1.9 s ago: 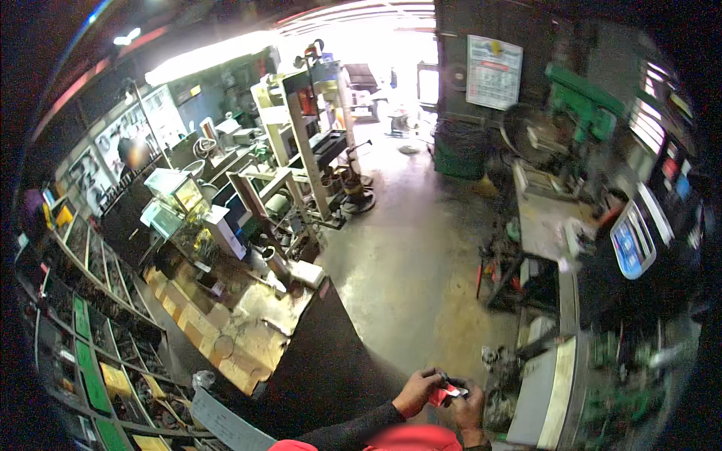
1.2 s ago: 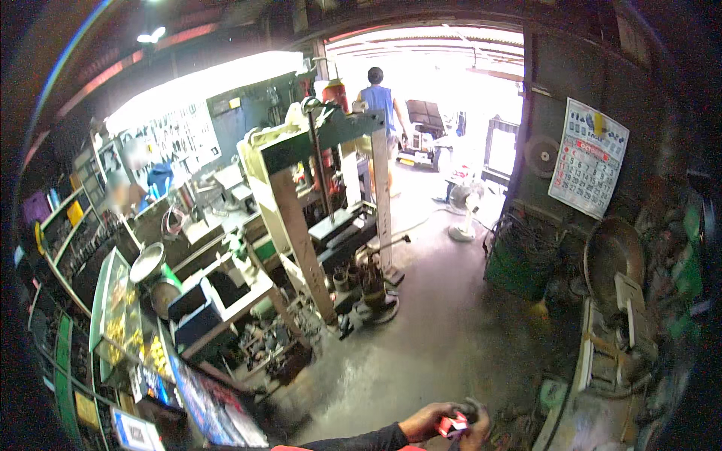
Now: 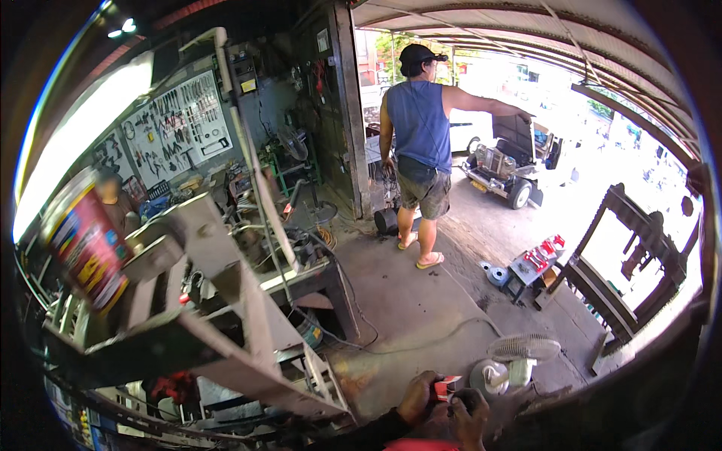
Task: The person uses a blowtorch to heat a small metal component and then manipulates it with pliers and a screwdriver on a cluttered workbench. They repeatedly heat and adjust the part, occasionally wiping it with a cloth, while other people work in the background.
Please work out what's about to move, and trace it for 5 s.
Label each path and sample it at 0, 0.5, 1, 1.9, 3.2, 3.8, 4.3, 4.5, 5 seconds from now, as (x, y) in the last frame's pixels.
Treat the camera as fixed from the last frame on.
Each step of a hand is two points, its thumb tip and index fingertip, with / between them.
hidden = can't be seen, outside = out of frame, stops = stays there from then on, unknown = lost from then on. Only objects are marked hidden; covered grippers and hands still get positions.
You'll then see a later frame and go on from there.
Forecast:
opened red and white parts box: (446, 388) (412, 252) (342, 184) (266, 196) (245, 226) (239, 230) (242, 235) (247, 229) (276, 218)
left hand: (436, 374)/(441, 374) (418, 234)/(410, 227) (336, 171)/(336, 177) (270, 188)/(265, 196) (242, 213)/(245, 220) (235, 219)/(241, 222) (240, 223)/(246, 226) (245, 216)/(252, 219) (274, 215)/(279, 219)
right hand: (452, 398)/(453, 393) (412, 252)/(402, 254) (366, 188)/(360, 192) (269, 192)/(271, 200) (244, 214)/(244, 217) (236, 213)/(238, 220) (233, 213)/(237, 216) (239, 211)/(241, 214) (231, 219)/(233, 221)

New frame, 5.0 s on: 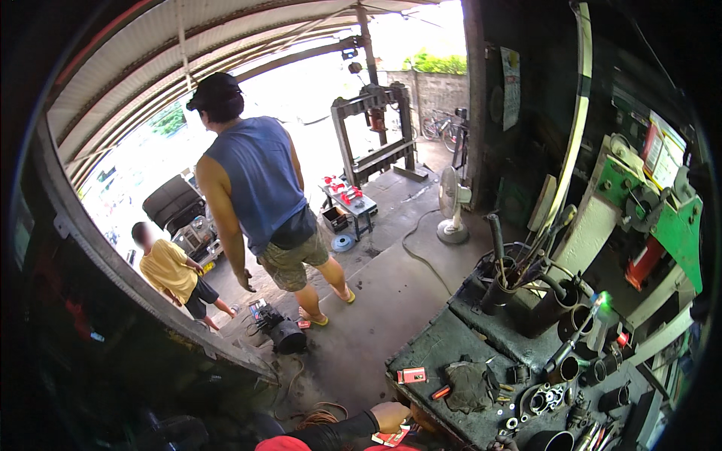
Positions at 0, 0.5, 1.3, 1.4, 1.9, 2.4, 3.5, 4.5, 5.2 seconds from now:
opened red and white parts box: (391, 436) (493, 404) (522, 395) stops
left hand: (401, 432)/(404, 419) (490, 407)/(487, 392) outside outside outside unknown
right hand: (499, 447)/(500, 440) outside outside outside/(564, 446) outside/(580, 443) unknown

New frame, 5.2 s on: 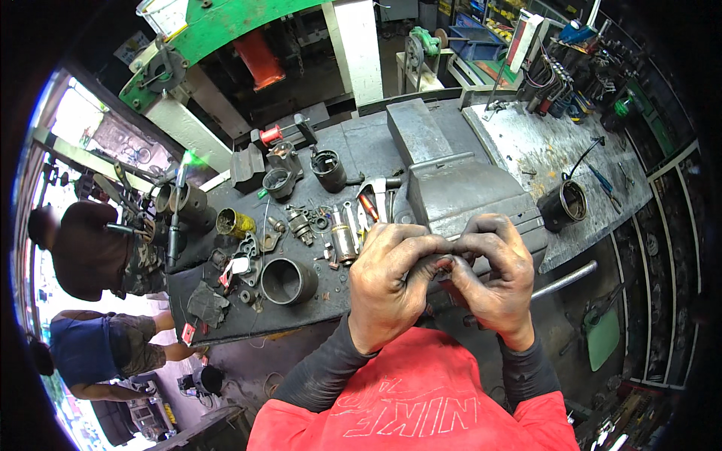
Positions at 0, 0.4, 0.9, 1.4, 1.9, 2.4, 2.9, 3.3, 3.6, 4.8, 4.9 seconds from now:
small carbon brush with copper lead: (444, 264) (424, 265) (329, 345) (259, 339) (242, 331) (234, 346) (228, 331) (209, 311) (205, 307) (223, 309) (224, 309)
left hand: (437, 256)/(442, 242) (423, 284)/(426, 259) (340, 351)/(336, 340) (269, 344)/(267, 336) (247, 336)/(247, 330) (239, 349)/(238, 346) (232, 333)/(231, 329) (214, 319)/(215, 316) (213, 316)/(210, 307) (229, 319)/(221, 307) (231, 318)/(222, 307)
right hand: (455, 261)/(456, 243) (433, 304)/(445, 279) (341, 354)/(334, 335) (266, 340)/(265, 335) (262, 281)/(252, 267) (263, 219)/(254, 213) (264, 215)/(256, 212) (242, 250)/(234, 243) (230, 310)/(215, 294) (250, 317)/(226, 304) (253, 316)/(228, 304)

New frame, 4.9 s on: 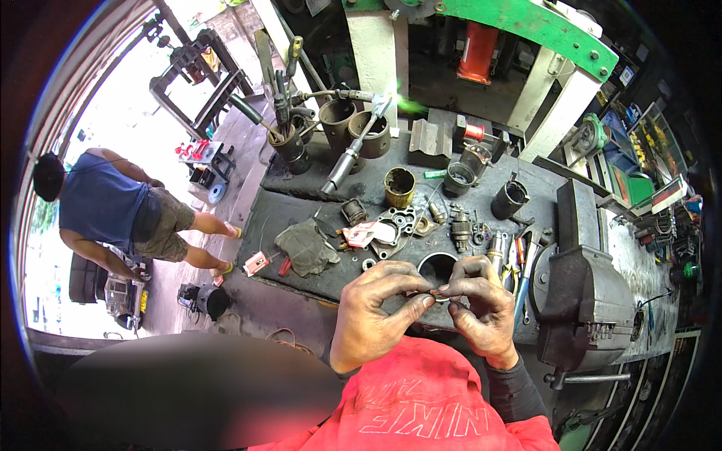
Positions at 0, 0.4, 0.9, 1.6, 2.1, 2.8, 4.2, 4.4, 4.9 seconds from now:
small carbon brush with copper lead: (437, 293) (448, 294) (434, 290) (396, 294) stops
dirty gray rag: (306, 247) (306, 247) (306, 247) (306, 247) (306, 247) (306, 247) (309, 266) (360, 268) (359, 178)
left hand: (426, 303)/(426, 287) (434, 303)/(434, 287) (422, 302)/(421, 288) (395, 298)/(395, 294) (394, 302)/(391, 290) (337, 332)/(329, 326) (293, 255)/(300, 244) (320, 252)/(324, 242) (343, 177)/(337, 165)
right hand: (455, 312)/(444, 290) (461, 312)/(453, 292) (490, 308)/(489, 287) (501, 318)/(508, 302) (445, 245)/(443, 210) (431, 221)/(412, 196) (372, 270)/(363, 262) (389, 246)/(362, 238) (378, 156)/(359, 151)

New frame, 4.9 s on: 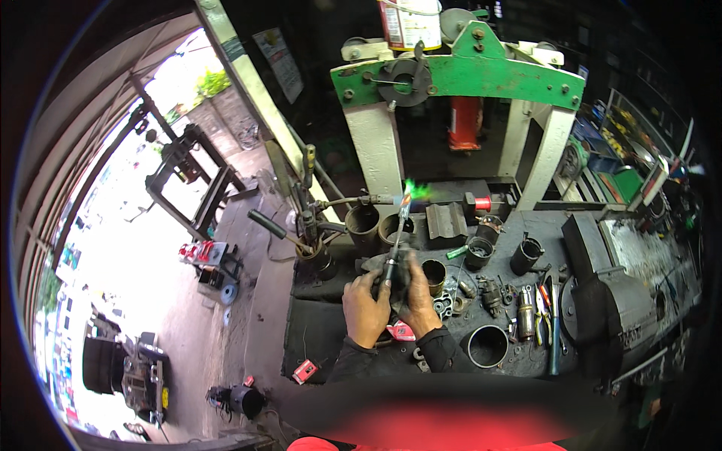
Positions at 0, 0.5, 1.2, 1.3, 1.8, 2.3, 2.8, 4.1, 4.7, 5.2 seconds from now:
dirty gray rag: (395, 278) (442, 275) (472, 267) (477, 269) (492, 274) (509, 280) (479, 279) (459, 266) (445, 274) (451, 268)
large soldering iron: (397, 242) (437, 238) (451, 233) (457, 234) (437, 270) (474, 265) (466, 246) (443, 233) (435, 232) (436, 232)
left hand: (384, 283)/(375, 272) (367, 333)/(362, 321) (356, 374)/(353, 368) (354, 377)/(351, 371) (347, 367)/(345, 361) (332, 361)/(332, 355) (314, 297)/(313, 290) (322, 204)/(321, 199) (319, 197)/(318, 197) (319, 199)/(317, 197)
right hand: (411, 256)/(392, 255) (434, 279)/(438, 265) (462, 269)/(466, 257) (476, 271)/(491, 248) (461, 269)/(463, 269) (511, 283)/(517, 267) (478, 280)/(480, 271) (452, 266)/(457, 261) (442, 271)/(443, 268) (448, 269)/(457, 261)

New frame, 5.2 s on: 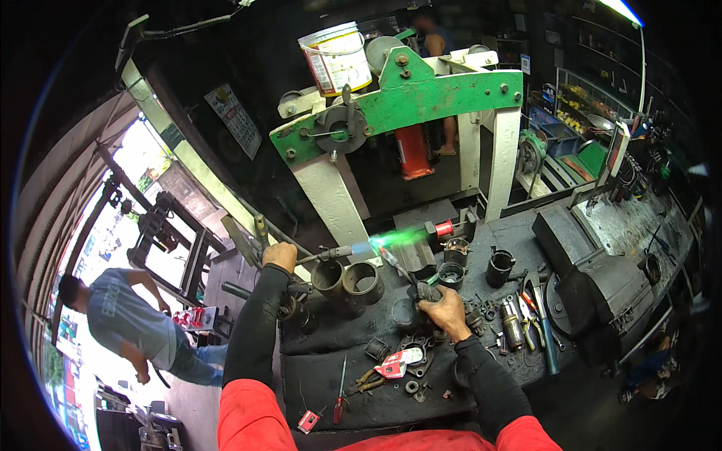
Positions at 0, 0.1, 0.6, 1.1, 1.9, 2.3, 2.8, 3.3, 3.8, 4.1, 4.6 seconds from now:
dirty gray rag: (426, 299) (431, 295) (438, 289) (435, 289) (422, 297) (421, 302) (419, 303) (424, 302) stops
yellowish flux can: (406, 315) (406, 315) (406, 315) (404, 316) (391, 325) stops
left hand: (286, 258)/(285, 257) (286, 257)/(286, 257) (296, 247)/(288, 243) (411, 333)/(396, 306) (365, 350)/(358, 335) (286, 251)/(280, 238) (293, 234)/(286, 223) (282, 251)/(281, 244) (289, 263)/(285, 258) stops
right hand: (421, 302)/(431, 291) (426, 301)/(435, 287) (432, 292)/(439, 279) (428, 294)/(432, 284) (420, 295)/(423, 285) (417, 302)/(420, 290) (423, 313)/(418, 289) (423, 313)/(424, 288) (424, 310)/(421, 296) stops

